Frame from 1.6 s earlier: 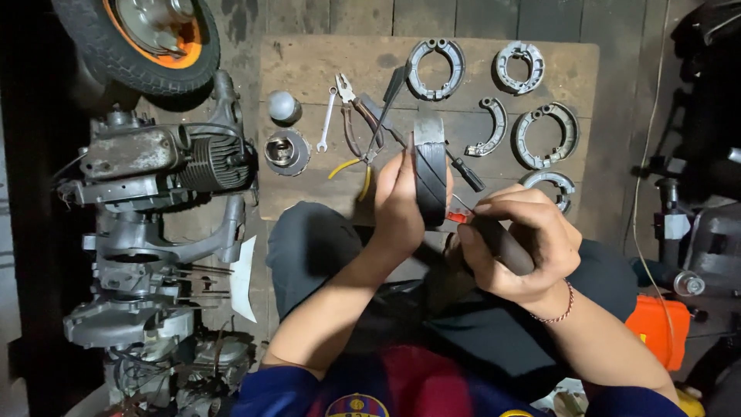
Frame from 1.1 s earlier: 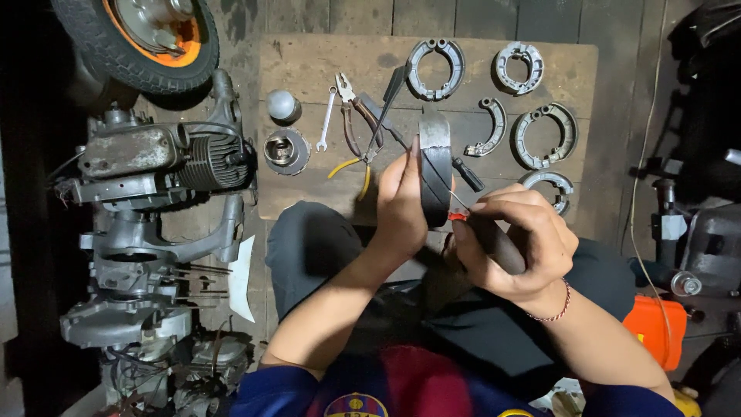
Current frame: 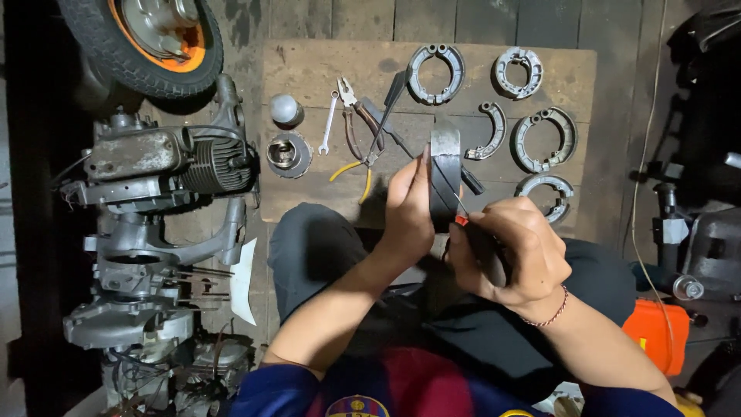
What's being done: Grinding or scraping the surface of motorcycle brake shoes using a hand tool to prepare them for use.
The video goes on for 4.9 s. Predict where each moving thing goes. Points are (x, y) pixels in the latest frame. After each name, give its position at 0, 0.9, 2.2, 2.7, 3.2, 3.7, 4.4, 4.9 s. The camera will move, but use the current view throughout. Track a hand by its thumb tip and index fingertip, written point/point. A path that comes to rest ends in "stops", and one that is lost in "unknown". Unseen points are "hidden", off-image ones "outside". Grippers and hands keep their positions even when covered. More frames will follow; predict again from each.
brake shoe with grooved black lining: (445, 176) (454, 180) (458, 184) (462, 187) (465, 188) (450, 178) (437, 173) (435, 172)
dark-handled pointed scraping tool: (483, 247) (490, 252) (492, 256) (493, 256) (494, 257) (504, 256) (499, 255) (487, 254)
left hand: (430, 156)/(450, 197) (440, 171)/(458, 192) (449, 182)/(463, 188) (440, 166)/(452, 206) (455, 184)/(459, 204) (428, 159)/(439, 201) (417, 157)/(439, 192) (413, 154)/(441, 190)
right hand: (457, 216)/(477, 214) (468, 227)/(482, 218) (468, 229)/(486, 223) (457, 220)/(486, 219) (466, 246)/(488, 222) (472, 228)/(494, 222) (470, 245)/(484, 224) (463, 239)/(471, 223)

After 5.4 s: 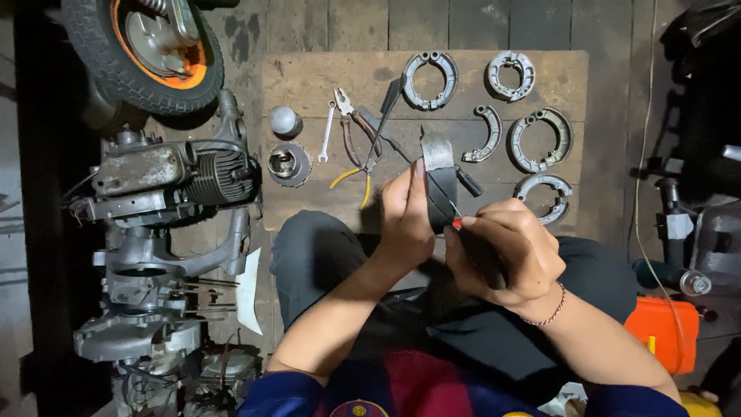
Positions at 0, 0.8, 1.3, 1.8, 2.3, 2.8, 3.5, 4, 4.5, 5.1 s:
brake shoe with grooved black lining: (440, 180) (457, 187) (451, 188) (449, 192) (451, 188) (456, 183) (458, 187) (457, 187) (471, 189) (456, 183)
dark-handled pointed scraping tool: (480, 250) (490, 255) (480, 254) (488, 259) (486, 248) (500, 248) (496, 255) (491, 255) (501, 250) (497, 253)
left hand: (419, 161)/(441, 202) (438, 178)/(455, 200) (430, 174)/(447, 211) (426, 184)/(452, 193) (432, 181)/(453, 201) (431, 174)/(445, 194) (436, 172)/(451, 203) (434, 179)/(450, 202) (453, 185)/(463, 192) (434, 173)/(451, 188)
right hand: (456, 238)/(465, 217) (459, 226)/(477, 221) (457, 231)/(458, 226) (454, 241)/(471, 228) (457, 231)/(473, 214) (467, 227)/(485, 218) (463, 229)/(480, 221) (458, 242)/(470, 221) (466, 230)/(486, 215) (462, 231)/(482, 219)

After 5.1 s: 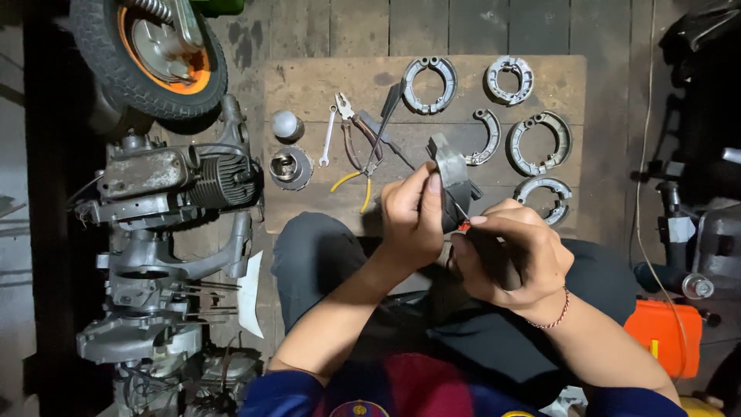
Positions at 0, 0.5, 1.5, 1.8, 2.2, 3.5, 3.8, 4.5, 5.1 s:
brake shoe with grooved black lining: (453, 184) (455, 186) (421, 169) (417, 171) (413, 171) (413, 170) (413, 173) (412, 170) (421, 171)
dark-handled pointed scraping tool: (493, 253) (488, 252) (477, 245) (472, 245) (470, 241) (455, 245) (455, 246) (454, 240) (462, 242)
left hand: (430, 175)/(448, 189) (430, 176)/(446, 196) (400, 143)/(426, 174) (397, 142)/(426, 170) (393, 142)/(423, 170) (393, 145)/(424, 171) (392, 146)/(423, 174) (386, 146)/(421, 174) (408, 165)/(435, 168)
right hand: (460, 232)/(479, 219) (457, 253)/(473, 221) (446, 224)/(458, 214) (442, 222)/(449, 214) (444, 219)/(450, 214) (436, 223)/(438, 212) (436, 226)/(435, 212) (437, 227)/(434, 213) (437, 221)/(439, 205)

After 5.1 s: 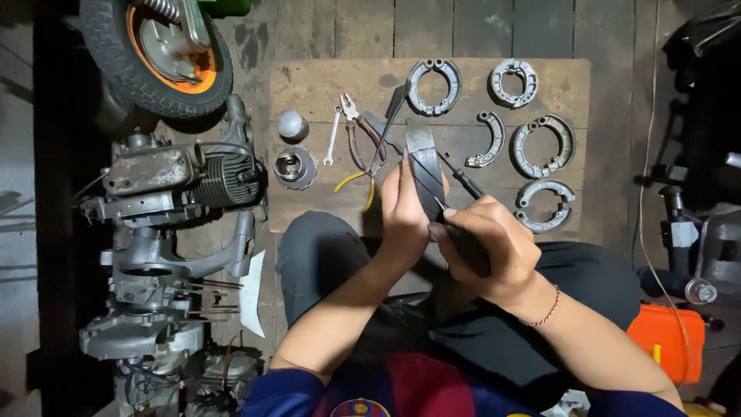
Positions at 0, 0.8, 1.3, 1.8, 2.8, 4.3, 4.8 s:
brake shoe with grooved black lining: (426, 173) (436, 171) (461, 179) (439, 174) (404, 166) (434, 162) (438, 164)
dark-handled pointed scraping tool: (467, 243) (470, 239) (482, 240) (477, 242) (543, 210) (488, 229) (478, 236)
left hand: (413, 167)/(440, 170) (417, 163)/(438, 186) (441, 165)/(447, 208) (418, 159)/(443, 193) (397, 140)/(412, 145) (409, 148)/(438, 163) (418, 154)/(445, 176)
right hand: (441, 223)/(444, 207) (447, 225)/(446, 205) (451, 220)/(467, 207) (453, 218)/(459, 211) (518, 192)/(534, 176) (459, 211)/(468, 201) (449, 221)/(455, 207)

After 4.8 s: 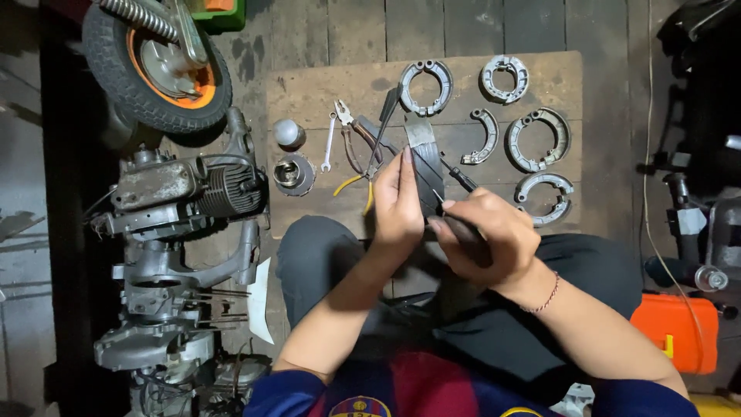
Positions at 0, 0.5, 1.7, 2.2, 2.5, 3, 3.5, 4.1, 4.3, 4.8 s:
dark-handled pointed scraping tool: (465, 233) (464, 228) (470, 229) (474, 233) (489, 232) (477, 232) stops
left hand: (406, 157)/(434, 176) (405, 158)/(434, 179) (417, 156)/(438, 175) (420, 158)/(436, 186) (424, 165)/(438, 191) (413, 156)/(431, 181) (414, 159)/(436, 180) (399, 155)/(428, 168) (402, 160)/(431, 170) (411, 158)/(438, 171)
right hand: (437, 220)/(442, 205) (441, 214)/(436, 203) (449, 215)/(451, 198) (450, 220)/(454, 207) (459, 218)/(463, 200) (452, 220)/(457, 205) (443, 217)/(450, 202) (442, 220)/(446, 204) (443, 222)/(448, 206) (447, 219)/(453, 204)

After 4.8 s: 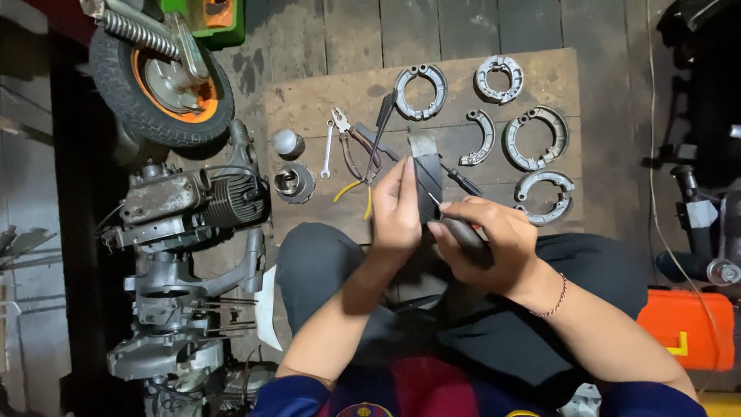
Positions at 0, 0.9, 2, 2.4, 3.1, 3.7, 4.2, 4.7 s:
brake shoe with grooved black lining: (427, 174) (412, 170) (416, 174) (417, 174) (434, 176) (426, 179) (430, 179) (409, 173)
left hand: (402, 162)/(429, 173) (391, 159)/(421, 169) (399, 166)/(426, 174) (399, 169)/(424, 178) (413, 168)/(425, 192) (409, 172)/(431, 186) (408, 168)/(425, 189) (393, 164)/(420, 174)

